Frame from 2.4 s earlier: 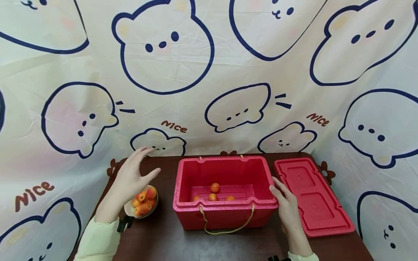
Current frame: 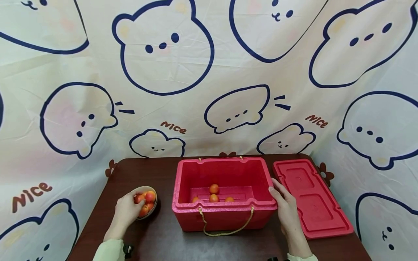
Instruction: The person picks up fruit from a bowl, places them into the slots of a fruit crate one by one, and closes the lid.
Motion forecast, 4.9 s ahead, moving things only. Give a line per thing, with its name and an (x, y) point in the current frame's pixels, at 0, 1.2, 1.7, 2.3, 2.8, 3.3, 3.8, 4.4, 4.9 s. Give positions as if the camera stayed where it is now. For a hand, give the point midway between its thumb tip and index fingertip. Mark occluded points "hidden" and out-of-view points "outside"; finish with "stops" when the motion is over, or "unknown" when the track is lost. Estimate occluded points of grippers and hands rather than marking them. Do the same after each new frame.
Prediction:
orange-red small fruit: (139, 199) (133, 189) (134, 183) (137, 175) (138, 172) (140, 167) (143, 164) (149, 159) (158, 155)
left hand: (138, 197) (134, 187) (134, 181) (137, 172) (138, 170) (140, 166) (143, 163) (150, 158) (159, 154)

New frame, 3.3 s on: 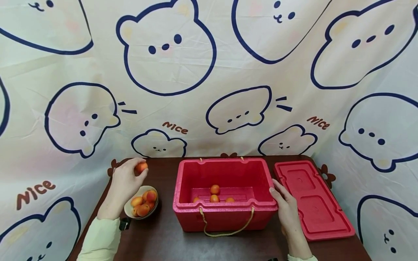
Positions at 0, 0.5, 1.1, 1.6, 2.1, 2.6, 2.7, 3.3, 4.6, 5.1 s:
orange-red small fruit: (142, 167) (145, 163) (151, 158) (160, 155) (167, 152) (175, 149) (176, 149) (184, 150) (190, 150) (193, 151)
left hand: (142, 166) (145, 163) (152, 158) (160, 154) (168, 152) (175, 150) (177, 150) (185, 151) (191, 152) (194, 154)

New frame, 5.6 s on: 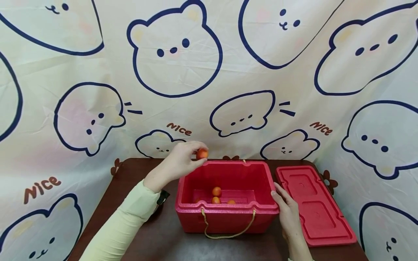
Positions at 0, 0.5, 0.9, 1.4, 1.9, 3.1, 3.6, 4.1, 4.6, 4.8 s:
orange-red small fruit: (202, 154) (203, 155) (205, 156) (209, 158) (214, 160) (251, 196) stops
left hand: (203, 157) (204, 158) (206, 159) (211, 162) (215, 163) (220, 169) (212, 168) (176, 163) (151, 182) (147, 187)

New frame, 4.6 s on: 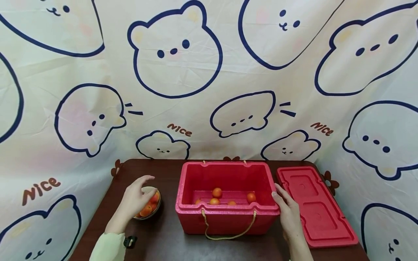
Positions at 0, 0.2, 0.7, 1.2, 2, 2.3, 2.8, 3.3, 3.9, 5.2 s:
red and yellow small fruit: (155, 196) (155, 196) (153, 196) (154, 196) (153, 195) (151, 193) (151, 189) (153, 182) (157, 176) (162, 167)
left hand: (151, 183) (147, 188) (151, 196) (152, 196) (151, 196) (149, 194) (148, 189) (152, 182) (156, 177) (162, 169)

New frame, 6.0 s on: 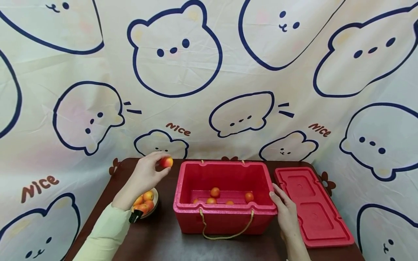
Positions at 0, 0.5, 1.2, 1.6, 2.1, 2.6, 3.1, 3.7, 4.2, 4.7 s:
red and yellow small fruit: (167, 162) (173, 160) (183, 159) (187, 160) (194, 161) (200, 162) (205, 165) (213, 168) (217, 169) (220, 172)
left hand: (167, 163) (173, 162) (183, 162) (187, 162) (194, 163) (199, 165) (204, 167) (211, 171) (216, 172) (218, 176)

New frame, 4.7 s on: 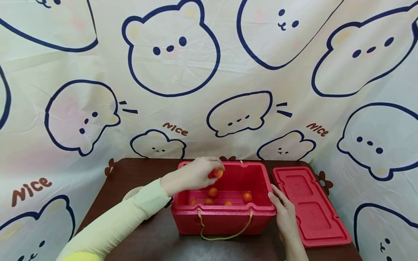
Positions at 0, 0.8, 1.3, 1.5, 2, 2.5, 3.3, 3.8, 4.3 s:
red and yellow small fruit: (217, 173) (216, 179) (240, 193) stops
left hand: (216, 177) (216, 181) (214, 180) (206, 169) (153, 157) (145, 188) (145, 202) (145, 199) (146, 195)

